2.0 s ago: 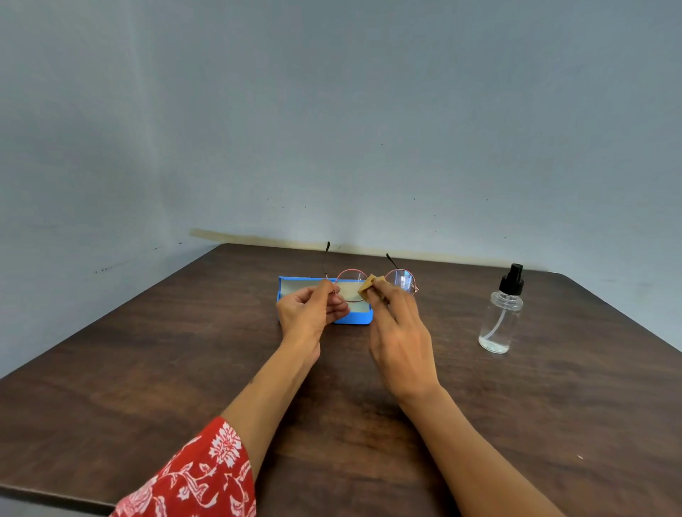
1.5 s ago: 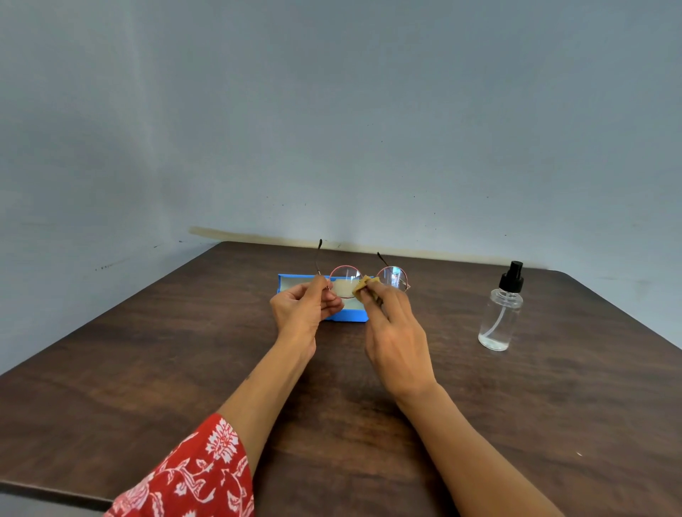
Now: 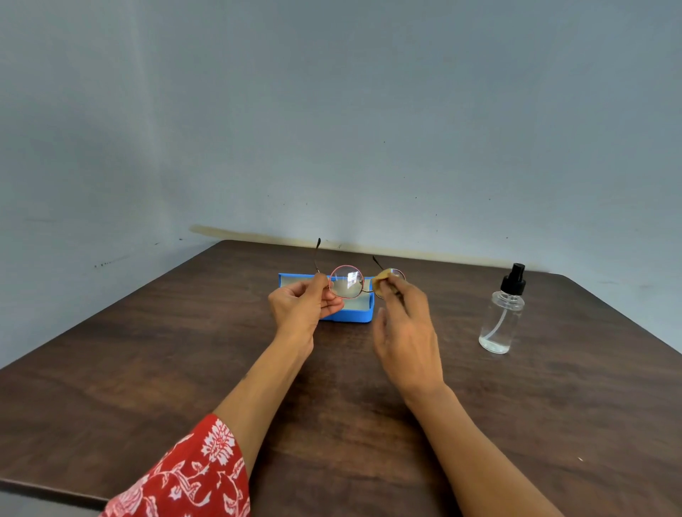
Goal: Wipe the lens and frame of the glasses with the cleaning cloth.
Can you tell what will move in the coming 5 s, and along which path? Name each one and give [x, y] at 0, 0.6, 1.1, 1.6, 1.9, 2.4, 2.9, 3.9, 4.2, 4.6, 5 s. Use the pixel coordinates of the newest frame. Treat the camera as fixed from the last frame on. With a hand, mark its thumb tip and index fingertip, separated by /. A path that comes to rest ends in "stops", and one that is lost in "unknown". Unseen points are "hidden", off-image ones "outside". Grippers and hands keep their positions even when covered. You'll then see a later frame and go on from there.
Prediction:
yellow cleaning cloth: [382, 279] [385, 277] [403, 275] [411, 274] [369, 279] [373, 277] [402, 276] [383, 282] [386, 284] [381, 280] [378, 281]
right hand: [385, 314]/[383, 284] [389, 310]/[387, 278] [402, 307]/[404, 273] [406, 306]/[412, 270] [377, 319]/[373, 284] [377, 317]/[376, 282] [397, 308]/[403, 272] [383, 314]/[383, 280] [390, 310]/[390, 278] [383, 316]/[383, 282] [379, 318]/[379, 282]

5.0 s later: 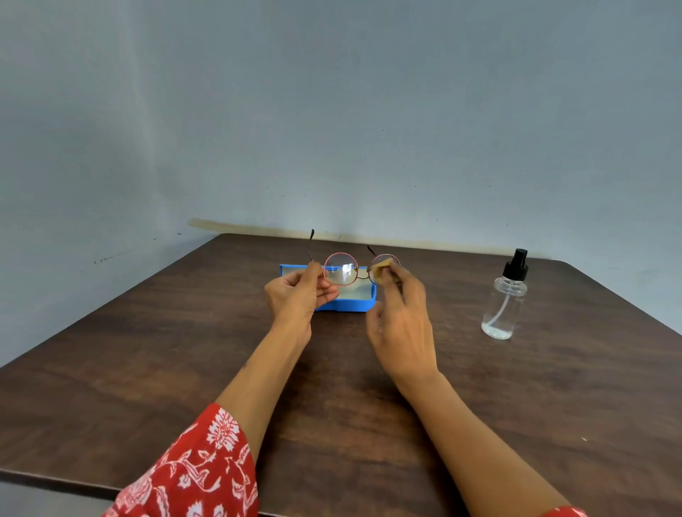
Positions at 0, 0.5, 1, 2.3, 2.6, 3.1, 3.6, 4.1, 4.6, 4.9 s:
round metal-framed glasses: [363, 270] [361, 269] [361, 271] [365, 276] [371, 273] [384, 305] [376, 307] [382, 317] [389, 316] [391, 317]
yellow cleaning cloth: [380, 270] [392, 272] [389, 275] [376, 271] [435, 288] [425, 301] [418, 301] [425, 302] [434, 294] [435, 294]
left hand: [322, 268]/[327, 275] [321, 269]/[326, 274] [320, 270]/[325, 274] [326, 272]/[329, 279] [331, 268]/[333, 271] [350, 282]/[350, 275] [339, 286]/[339, 280] [347, 305]/[346, 298] [351, 311]/[352, 305] [352, 313]/[355, 308]
right hand: [382, 307]/[382, 271] [390, 304]/[393, 269] [395, 303]/[391, 273] [385, 305]/[380, 272] [437, 294]/[439, 281] [434, 295]/[425, 297] [421, 304]/[434, 292] [419, 303]/[419, 297] [427, 297]/[438, 280] [429, 296]/[439, 279]

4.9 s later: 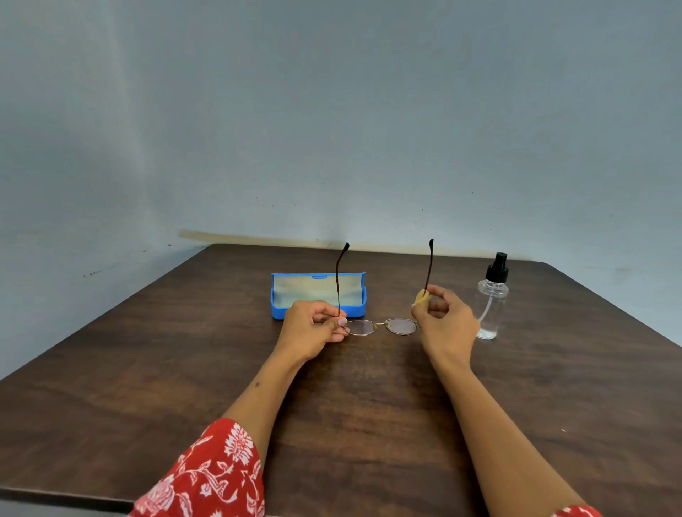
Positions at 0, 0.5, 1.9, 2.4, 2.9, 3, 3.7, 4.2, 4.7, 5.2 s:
yellow cleaning cloth: [422, 298] [419, 302] [428, 284] [429, 280] [429, 280] [422, 293] [428, 278] [428, 270] stops
right hand: [416, 300]/[426, 284] [414, 301]/[426, 287] [422, 289]/[440, 269] [422, 286]/[438, 266] [423, 284]/[436, 268] [420, 293]/[426, 281] [428, 274]/[434, 269] [429, 267]/[434, 260] [427, 258]/[433, 253] [426, 270]/[432, 259]

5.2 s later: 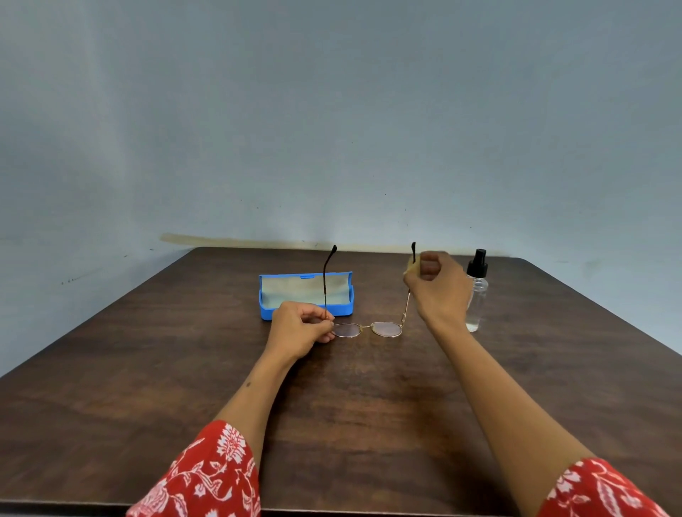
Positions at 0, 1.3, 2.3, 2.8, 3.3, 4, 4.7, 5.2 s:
yellow cleaning cloth: [412, 267] [328, 283] [328, 301] [324, 291] [323, 266] [323, 286] [319, 258] [321, 262]
right hand: [411, 267]/[417, 257] [325, 279]/[329, 277] [320, 299]/[328, 296] [320, 289]/[326, 284] [323, 272]/[318, 264] [320, 281]/[324, 279] [316, 268]/[321, 259] [317, 266]/[323, 261]

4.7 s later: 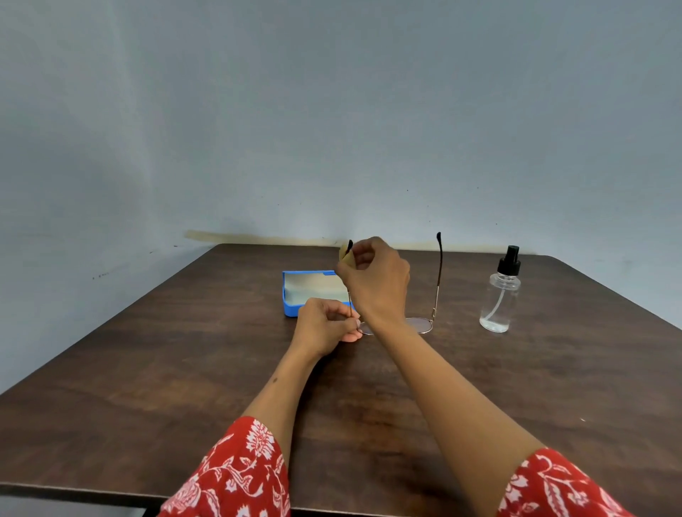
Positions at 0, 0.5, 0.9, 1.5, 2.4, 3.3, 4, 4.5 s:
yellow cleaning cloth: [345, 254] [347, 258] [346, 258] [344, 278] [346, 270] [347, 259] [348, 284] [348, 250]
right hand: [342, 263]/[347, 254] [343, 261]/[349, 256] [341, 260]/[348, 257] [341, 278]/[347, 275] [343, 271]/[349, 268] [345, 259]/[352, 258] [344, 285]/[352, 279] [346, 251]/[354, 250]

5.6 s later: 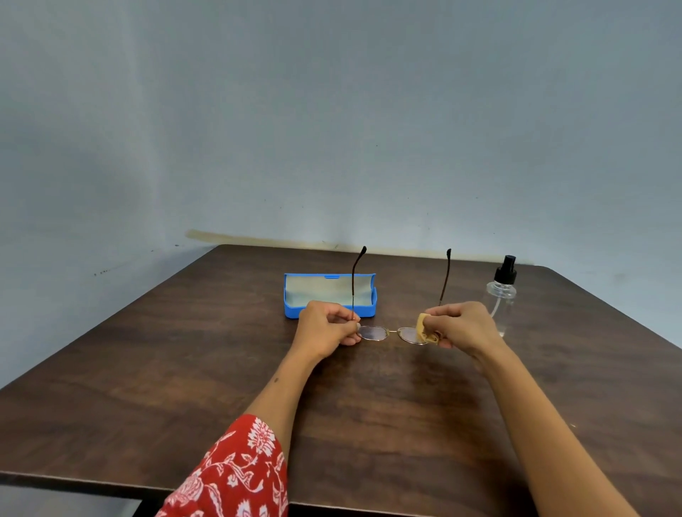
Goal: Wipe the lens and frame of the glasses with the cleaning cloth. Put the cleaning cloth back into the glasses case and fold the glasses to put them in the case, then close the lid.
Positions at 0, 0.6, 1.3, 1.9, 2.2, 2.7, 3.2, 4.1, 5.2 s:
round metal-framed glasses: [392, 330] [451, 345] stops
yellow cleaning cloth: [425, 328] [485, 345] [494, 357] [409, 354] [374, 365] [349, 362] [313, 344] [320, 296] [328, 305]
left hand: [356, 326]/[357, 322] [412, 337]/[413, 333] [417, 346]/[408, 332] [401, 358]/[403, 334] [365, 350]/[378, 341] [361, 344]/[349, 357] [299, 353]/[296, 333] [289, 296]/[278, 294] [290, 302]/[287, 292]
right hand: [424, 323]/[421, 320] [480, 338]/[481, 335] [491, 350]/[493, 340] [414, 356]/[402, 331] [384, 353]/[380, 347] [355, 337]/[347, 337] [336, 327]/[331, 327] [360, 289]/[363, 292] [368, 300]/[373, 292]

